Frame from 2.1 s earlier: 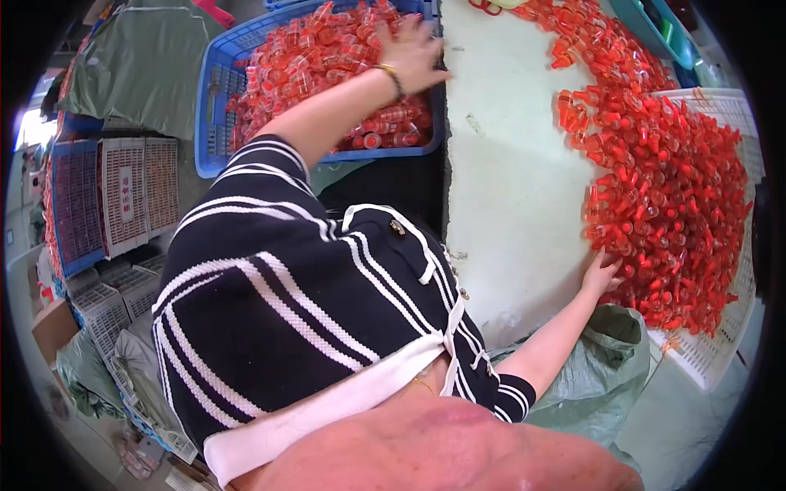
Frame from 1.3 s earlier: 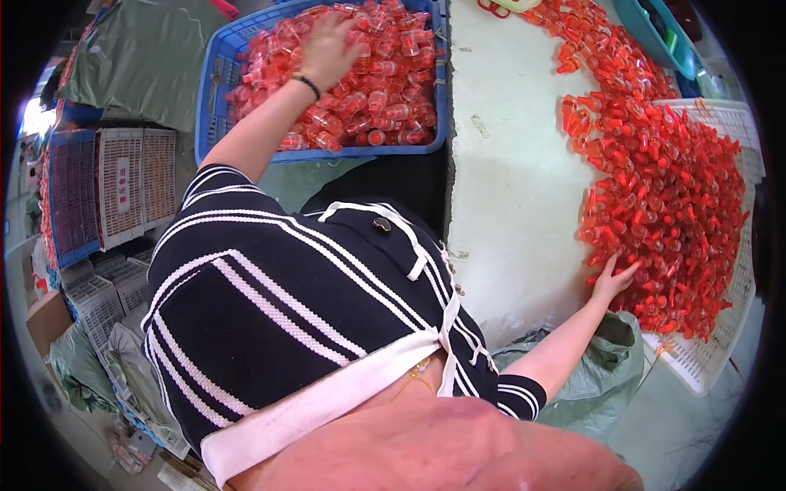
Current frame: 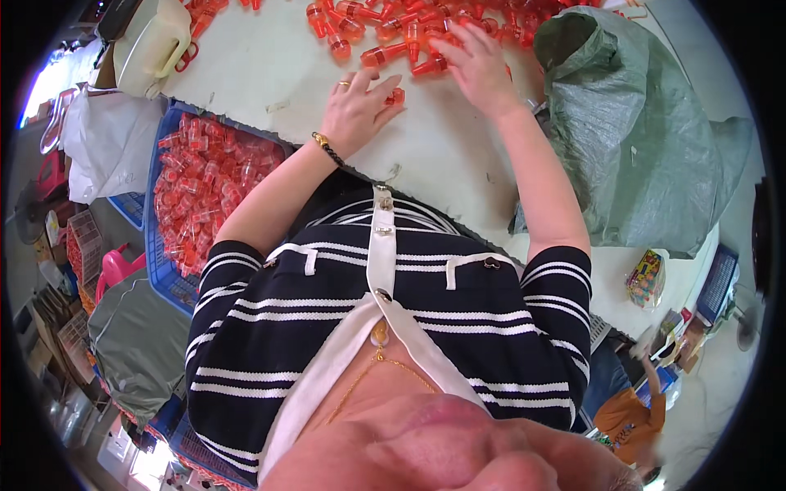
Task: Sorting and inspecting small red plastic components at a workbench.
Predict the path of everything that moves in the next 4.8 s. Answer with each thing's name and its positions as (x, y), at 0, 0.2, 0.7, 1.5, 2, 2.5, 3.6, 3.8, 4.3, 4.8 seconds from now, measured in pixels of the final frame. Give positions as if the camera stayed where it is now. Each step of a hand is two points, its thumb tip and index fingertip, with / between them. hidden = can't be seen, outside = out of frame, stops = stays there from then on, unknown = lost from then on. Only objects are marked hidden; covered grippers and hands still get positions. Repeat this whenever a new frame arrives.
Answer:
red plastic bottle: (392, 97) (391, 100) (409, 157) (407, 132) (387, 139) (391, 148) (401, 120) (405, 121) (405, 135) (234, 150)
red plastic bottle: (430, 66) (430, 74) (408, 132) (412, 107) (406, 105) (412, 110) (402, 91) (407, 90) (409, 100) (225, 126)
clear plastic cap: hidden hidden hidden (504, 149) (460, 110) (428, 109) (416, 88) (421, 87) (429, 96) hidden
left hand: (395, 104)/(394, 73) (392, 109)/(389, 88) (408, 129)/(415, 131) (397, 98)/(414, 115) (386, 95)/(405, 111) (399, 97)/(405, 116) (396, 88)/(400, 96) (399, 87)/(402, 94) (408, 111)/(395, 91) (237, 133)/(220, 119)
right hand: (443, 65)/(440, 38) (438, 76)/(429, 60) (427, 139)/(431, 125) (500, 151)/(509, 134) (443, 122)/(454, 98) (420, 122)/(425, 99) (462, 134)/(474, 113) (425, 137)/(430, 113) (409, 138)/(409, 124) (474, 104)/(485, 90)

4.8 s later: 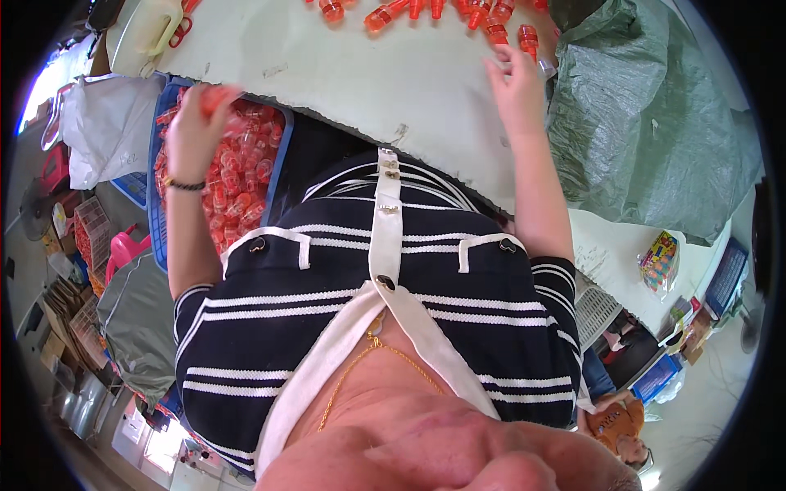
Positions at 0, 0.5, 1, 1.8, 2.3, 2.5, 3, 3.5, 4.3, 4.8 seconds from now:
red plastic bottle: (496, 34) (474, 41) (427, 65) (434, 76) (434, 87) (420, 92) (389, 55) (407, 52) (405, 50) (291, 87)
red plastic bottle: hidden hidden (415, 88) (415, 96) (412, 111) (415, 108) (382, 86) (401, 90) (413, 93) (287, 120)
clear plastic cap: hidden hidden hidden (475, 65) (452, 86) (435, 93) (400, 47) (419, 45) (429, 41) (311, 83)
clear plastic cap: hidden hidden hidden hidden hidden hidden (461, 87) (444, 95) (425, 95) hidden
left hand: (229, 103)/(212, 90) (373, 28)/(357, 1) (417, 60)/(421, 64) (418, 61)/(431, 76) (422, 81)/(427, 92) (420, 95)/(419, 77) (378, 56)/(389, 66) (399, 51)/(404, 63) (409, 60)/(397, 52) (290, 101)/(281, 80)
right hand: (483, 63)/(494, 49) (492, 62)/(500, 56) (456, 93)/(462, 75) (469, 73)/(477, 52) (442, 93)/(445, 74) (437, 91)/(436, 83) (454, 92)/(463, 72) (422, 108)/(438, 70) (406, 102)/(413, 82) (487, 60)/(497, 43)

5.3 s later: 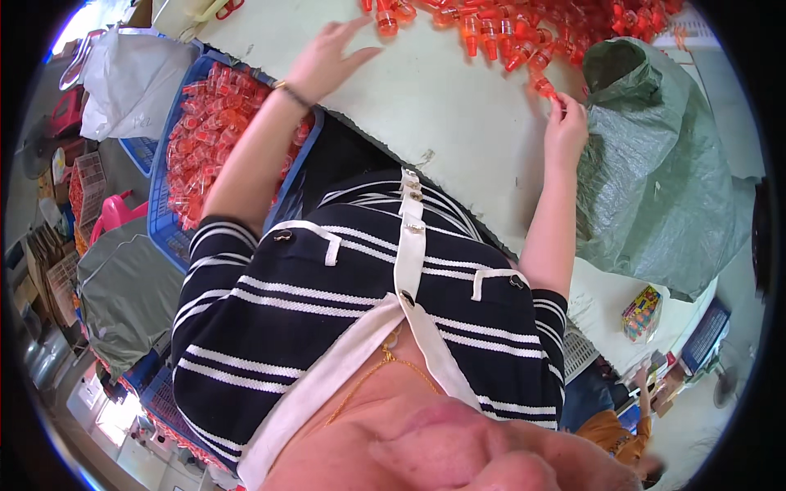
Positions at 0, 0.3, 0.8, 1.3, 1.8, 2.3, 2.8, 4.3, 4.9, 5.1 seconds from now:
red plastic bottle: (544, 87) (486, 100) (451, 98) (458, 104) (461, 111) (458, 113) (467, 119) (463, 90) (206, 107) hidden
red plastic bottle: (386, 21) (388, 30) (428, 111) (429, 118) (432, 126) (427, 127) (438, 138) (444, 121) hidden hidden
clear plastic cap: hidden hidden hidden hidden (541, 90) (473, 120) (476, 122) (477, 87) hidden hidden
green woven sack: (657, 178) (657, 178) (662, 195) (659, 209) (654, 194) stops
left hand: (371, 53)/(363, 22) (404, 39)/(392, 25) (431, 87)/(440, 93) (426, 88)/(439, 100) (431, 97)/(444, 105) (438, 96)/(450, 110) (451, 109)/(452, 114) (451, 99)/(445, 77) (211, 111)/(200, 95) (222, 100)/(209, 84)
right hand: (551, 100)/(557, 95) (495, 113)/(498, 105) (578, 115)/(600, 107) (595, 150)/(625, 154) (534, 118)/(546, 96) (468, 129)/(476, 105) (468, 126)/(469, 112) (450, 117)/(447, 110) (528, 75)/(536, 59) (541, 58)/(550, 45)

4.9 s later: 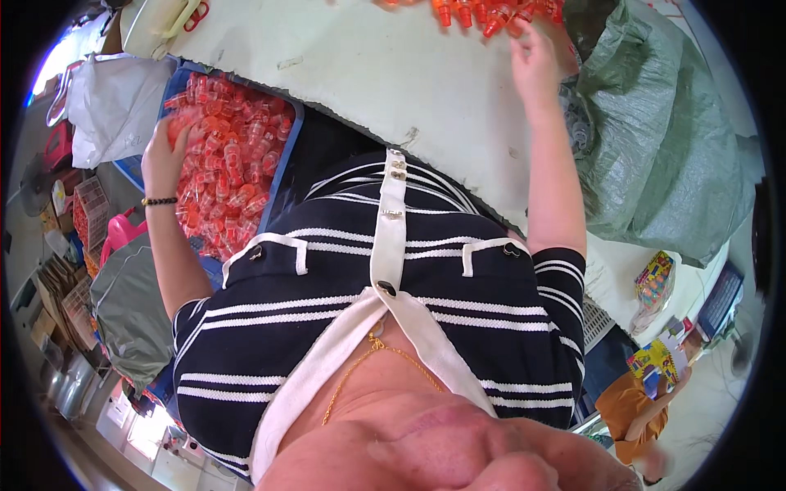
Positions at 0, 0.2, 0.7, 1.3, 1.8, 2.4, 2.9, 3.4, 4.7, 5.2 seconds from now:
red plastic bottle: hidden (520, 23) (498, 56) (433, 74) (439, 82) (436, 98) (445, 105) (442, 104) (430, 55) (382, 89)
red plastic bottle: hidden hidden outside (421, 102) (419, 111) (397, 121) (411, 122) (424, 124) (437, 98) (380, 114)
clear plastic cap: hidden hidden hidden hidden (499, 76) (460, 98) (458, 110) (457, 107) (447, 47) (402, 86)
left hand: (191, 122)/(178, 109) (201, 110)/(186, 96) outside (429, 77)/(435, 73) (437, 84)/(439, 90) (428, 81)/(436, 107) (437, 113)/(445, 92) (444, 113)/(443, 89) (430, 73)/(418, 52) (365, 107)/(364, 73)
right hand: (509, 40)/(516, 23) (522, 22)/(529, 8) (490, 51)/(514, 32) (518, 89)/(531, 75) (510, 78)/(512, 71) (459, 107)/(456, 85) (460, 95)/(448, 102) (459, 106)/(459, 95) (429, 99)/(432, 90) (403, 84)/(387, 101)

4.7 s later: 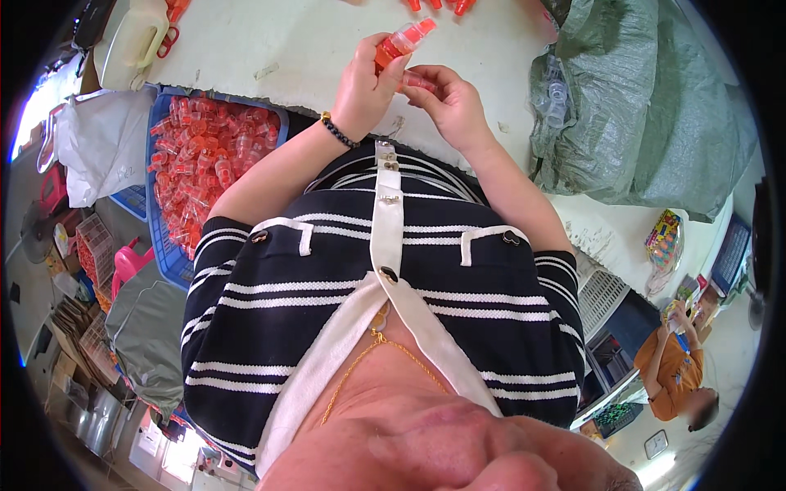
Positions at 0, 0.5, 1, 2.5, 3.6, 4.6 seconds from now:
red plastic bottle: (403, 42) (359, 83) hidden hidden hidden hidden
red plastic bottle: (416, 83) (360, 107) hidden hidden hidden hidden
red plastic bottle: hidden hidden outside (423, 70) (428, 95) (410, 50)
clear plastic cap: (419, 31) (379, 76) hidden hidden hidden hidden
clear plastic cap: hidden hidden hidden (520, 65) (443, 98) (426, 43)
left hand: (405, 60)/(391, 41) (346, 104)/(339, 69) (188, 158)/(178, 140) (409, 56)/(422, 72) (432, 105)/(435, 78) (397, 42)/(408, 56)
right hand: (409, 86)/(410, 76) (380, 74)/(368, 94) (467, 20)/outside (506, 76)/(520, 56) (451, 87)/(434, 94) (495, 83)/(507, 63)

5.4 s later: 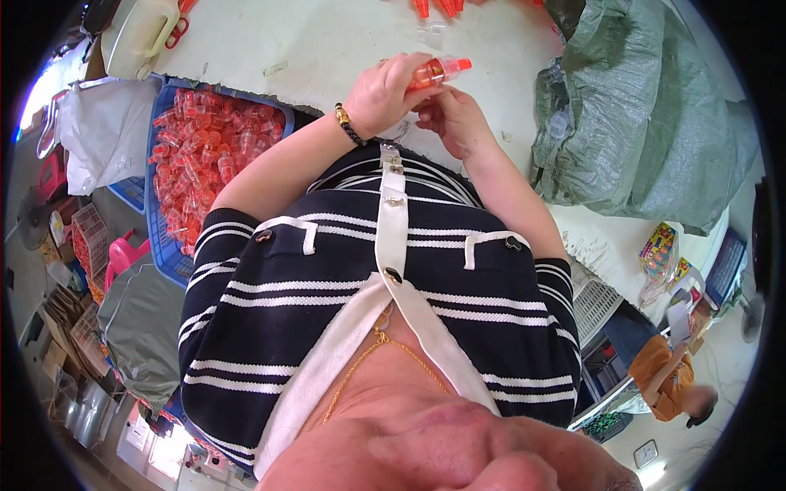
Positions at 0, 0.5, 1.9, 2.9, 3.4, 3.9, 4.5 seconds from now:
red plastic bottle: (435, 71) (416, 61) (164, 174) hidden hidden hidden hidden
red plastic bottle: hidden hidden hidden (388, 38) (417, 61) (406, 45) (378, 18)
clear plastic cap: (454, 66) (437, 55) hidden hidden hidden hidden hidden
clear plastic cap: hidden hidden hidden (457, 41) (434, 61) (420, 49) (382, 24)
left hand: (429, 79)/(422, 52) (420, 77)/(404, 52) (174, 167)/(158, 156) (379, 36)/(386, 31) (404, 50)/(409, 56) (399, 19)/(403, 26) outside
right hand: (425, 88)/(416, 90) (422, 86)/(410, 90) (436, 36)/(430, 16) (445, 51)/(450, 30) (424, 67)/(421, 50) (499, 90)/(506, 80) (531, 88)/(552, 75)

